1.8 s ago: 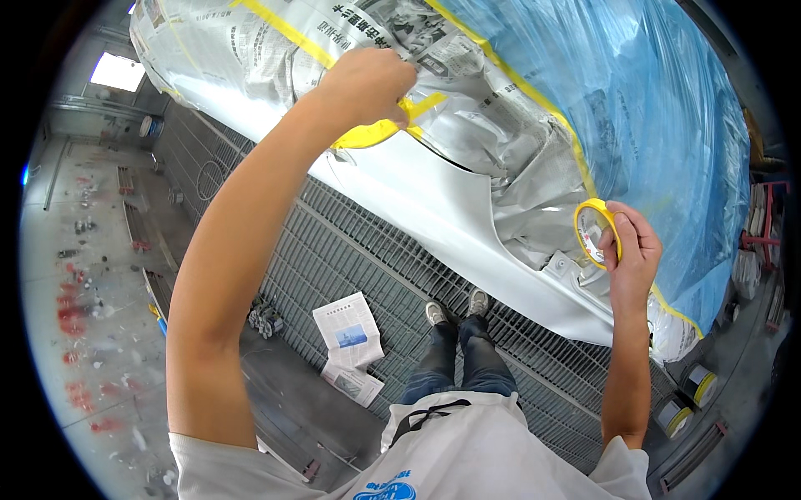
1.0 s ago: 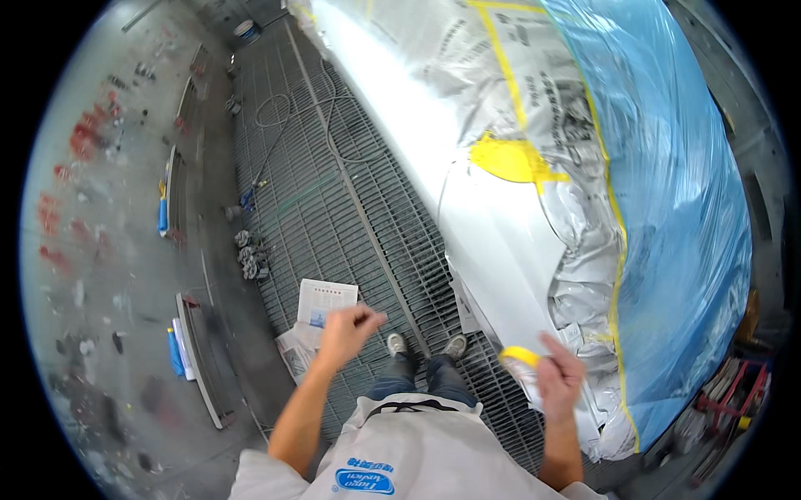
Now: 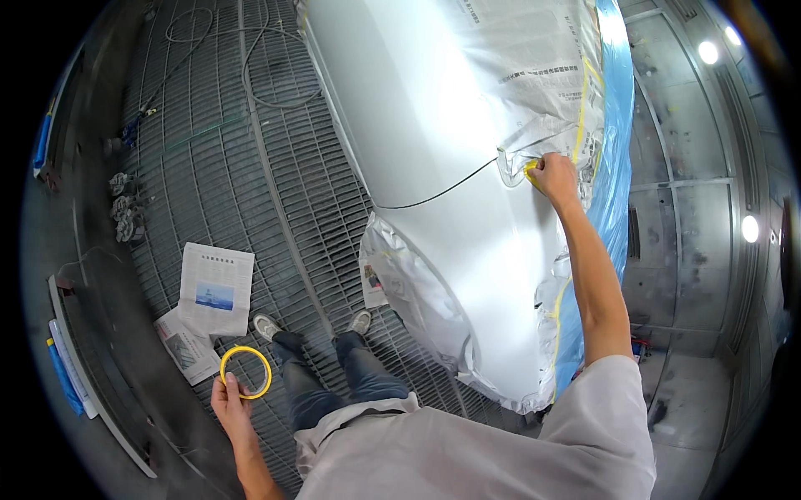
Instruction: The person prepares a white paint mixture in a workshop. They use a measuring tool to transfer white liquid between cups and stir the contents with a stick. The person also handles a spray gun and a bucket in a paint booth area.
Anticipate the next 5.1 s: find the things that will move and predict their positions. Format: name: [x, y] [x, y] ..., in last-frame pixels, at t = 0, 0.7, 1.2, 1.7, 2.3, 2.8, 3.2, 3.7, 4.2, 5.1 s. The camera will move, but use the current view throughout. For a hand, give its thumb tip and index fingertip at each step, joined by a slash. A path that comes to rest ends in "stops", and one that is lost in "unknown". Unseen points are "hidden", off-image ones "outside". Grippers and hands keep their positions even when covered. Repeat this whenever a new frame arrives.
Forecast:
yellow masking tape roll: [245, 371] [253, 370] [175, 411] [123, 455] [119, 447] [119, 447] hidden hidden hidden hidden
blue spray gun with gray cup: [129, 132] [129, 132] [129, 132] [129, 132] [129, 132] [129, 132] [129, 132] [129, 132] [132, 142] outside
gray air hose: [248, 50] [248, 50] [248, 50] [248, 50] [248, 50] [248, 50] [248, 50] [248, 50] [203, 45] outside
left hand: [225, 374]/[237, 386] [239, 375]/[246, 388] [189, 402]/[200, 405] [135, 445]/[133, 447] [156, 439]/[152, 440] [166, 320]/[181, 336] [93, 187]/[93, 197] [121, 140]/[120, 141] [135, 146]/[133, 147] outside
right hand: [533, 171]/[542, 169] [528, 166]/[545, 165] [503, 154]/[514, 159] [348, 307]/[348, 299] [352, 279]/[353, 276] [322, 152]/[323, 161] [264, 99]/[273, 109] [232, 125]/[233, 134] [225, 92]/[227, 99] outside

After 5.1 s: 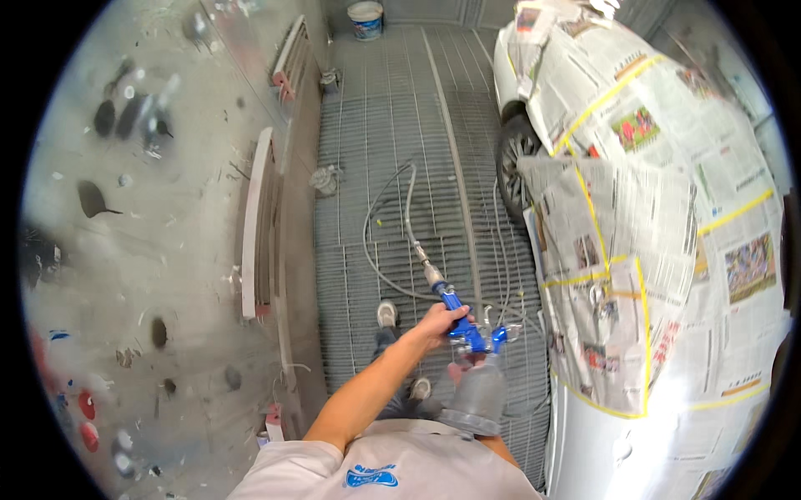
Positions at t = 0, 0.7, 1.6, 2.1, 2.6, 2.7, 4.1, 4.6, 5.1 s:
blue spray gun with gray cup: [476, 346] [502, 137] [388, 16] outside outside outside [459, 5] [472, 9] [482, 5]
gray air hose: [382, 212] [379, 88] [391, 21] [395, 2] [422, 33] [438, 37] [482, 23] [494, 9] [497, 9]
gray spray gun cup lid: [469, 424] [514, 199] [388, 7] outside hidden hidden outside hidden hidden
left hand: [472, 308]/[473, 313] [479, 118]/[487, 133] [398, 31]/[398, 32] outside/[394, 4] outside outside outside [465, 0]/[464, 3] [472, 2]/[476, 12]
right hand: [456, 369]/[476, 353] [469, 133]/[507, 121] [381, 1]/outside outside outside outside outside/[469, 3] outside/[480, 6] [485, 0]/[485, 7]

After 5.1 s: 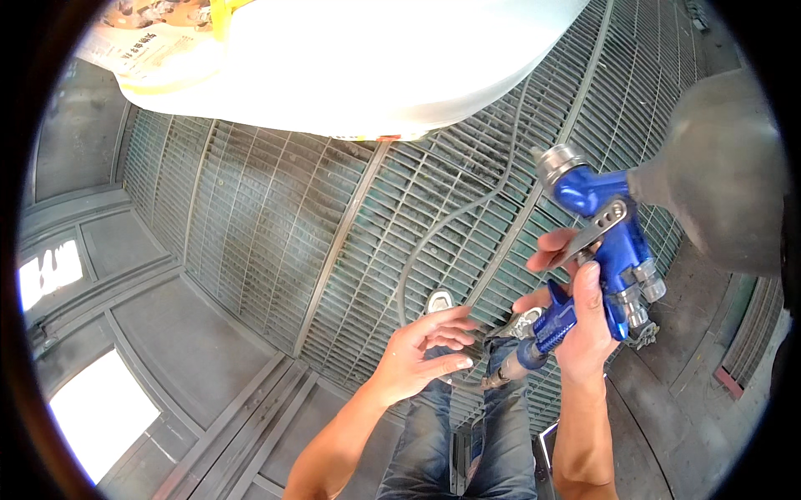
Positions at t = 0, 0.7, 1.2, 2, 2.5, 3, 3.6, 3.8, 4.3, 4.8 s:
blue spray gun with gray cup: [616, 225] [617, 207] [636, 262] [676, 327] [700, 402] [707, 447] [651, 496] outside outside outside
gray air hose: [469, 207] [465, 204] [488, 229] [525, 250] [621, 256] [694, 277] [637, 237] [614, 265] [674, 291] [674, 291]
gray spray gun cup lid: hidden hidden hidden hidden hidden hidden hidden hidden outside [630, 489]
left hand: [469, 364]/[468, 309] [461, 365]/[460, 319] [468, 387]/[468, 350] [541, 436]/[546, 413] [642, 461]/[647, 436] [651, 466]/[654, 449] [540, 388]/[544, 383] [495, 348]/[498, 343] outside outside
right hand: [584, 261]/[564, 229] [598, 256]/[561, 238] [620, 283]/[601, 261] [671, 343]/[663, 314] unknown

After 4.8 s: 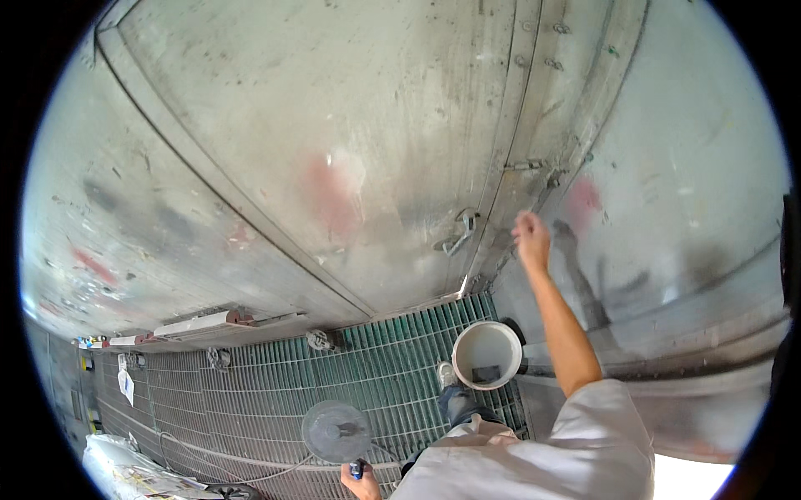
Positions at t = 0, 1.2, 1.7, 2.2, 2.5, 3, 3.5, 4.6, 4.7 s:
blue spray gun with gray cup: [348, 452] [496, 270] [489, 245] [490, 236] [499, 234] [494, 235] stops
gray metal booth door: [357, 156] [414, 147] [383, 155] [385, 160] [388, 158] [379, 163] stops
metal sliding door bolt: [526, 165] [532, 182] [527, 164] [528, 155] [529, 155] [527, 154] [531, 155] stops
gray spray gun cup lid: [335, 430] [531, 292] [524, 227] [522, 203] [539, 209] [533, 204] [536, 206] [538, 216] [538, 216]
left hand: [364, 465]/[360, 462] [479, 274]/[480, 262] [483, 259]/[479, 248] [482, 256]/[478, 242] [482, 251]/[480, 241] [482, 254]/[478, 240] [484, 256]/[479, 242] stops
right hand: [518, 221]/[517, 218] [535, 186]/[528, 197] [534, 166]/[529, 177] [535, 155]/[533, 169] [531, 155]/[531, 170] [537, 150]/[535, 164] [540, 151]/[539, 169] [550, 153]/[551, 171] [549, 154]/[551, 171]

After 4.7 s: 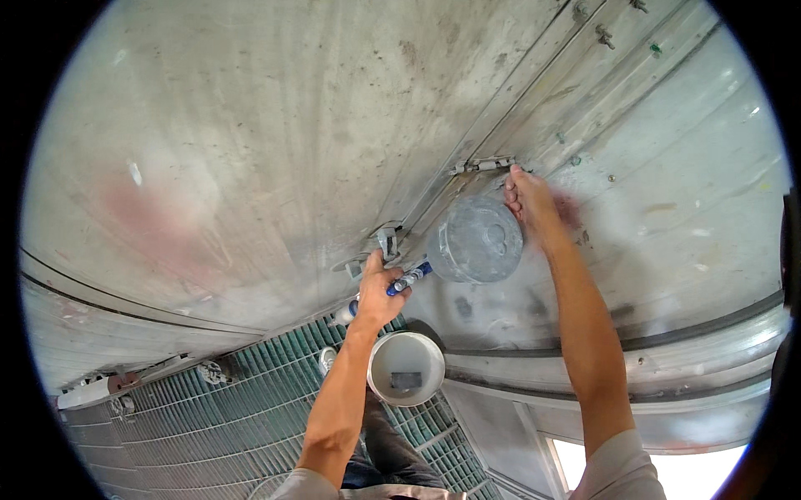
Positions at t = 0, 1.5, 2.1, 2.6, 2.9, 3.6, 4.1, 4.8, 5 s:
blue spray gun with gray cup: [423, 269] [437, 285] [448, 409] [406, 387] [378, 316] [333, 144] [248, 105] [147, 96] [118, 108]
gray metal booth door: [269, 175] [261, 176] [246, 124] [133, 154] [100, 180] [123, 184] stops
gray spray gun cup lid: [481, 239] [520, 314] [480, 447] [429, 411] [392, 331] [334, 140] [243, 100] [146, 88] [115, 103]
left hand: [405, 292]/[400, 278] [407, 304]/[401, 277] [342, 195]/[344, 193] [258, 151]/[262, 149] [190, 165]/[194, 165] [200, 161]/[190, 160] [161, 117]/[157, 116] [147, 193]/[151, 196] [131, 188]/[134, 189]
right hand: [513, 166]/[511, 189] [423, 282]/[417, 271] [425, 390]/[424, 383] [399, 370]/[397, 365] [375, 310]/[373, 306] [318, 154]/[316, 153] [246, 115]/[244, 115] [146, 103]/[145, 104] [118, 114]/[118, 114]

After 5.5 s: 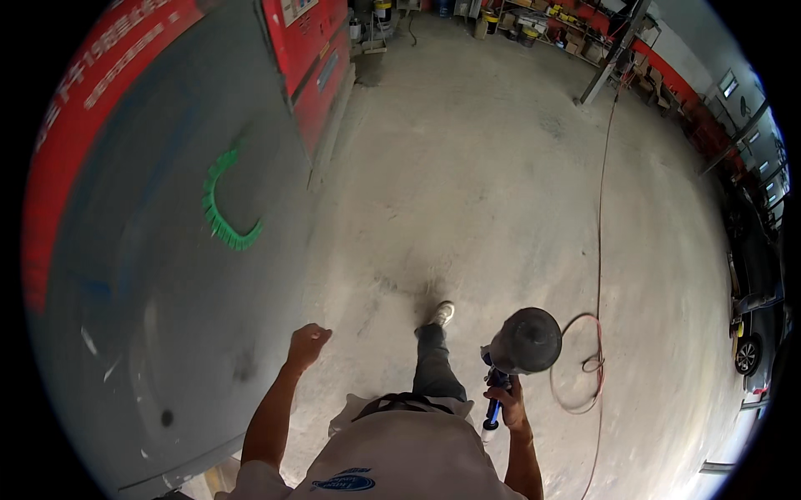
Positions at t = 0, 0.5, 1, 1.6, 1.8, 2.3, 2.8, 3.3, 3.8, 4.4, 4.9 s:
blue spray gun with gray cup: [507, 362] [525, 145] [511, 79] [475, 25] [470, 16] outside outside outside outside outside outside
gray spray gun cup lid: [531, 340] [535, 117] [511, 64] outside outside outside outside outside outside outside outside
left hand: [329, 336]/[324, 341] [362, 305]/[361, 316] [422, 46]/[420, 48] outside outside outside outside outside outside outside outside
right hand: [492, 392]/[494, 376] [514, 161]/[515, 157] [500, 83]/[501, 81] [476, 27]/[473, 23] [469, 18]/[467, 15] outside outside outside outside outside outside

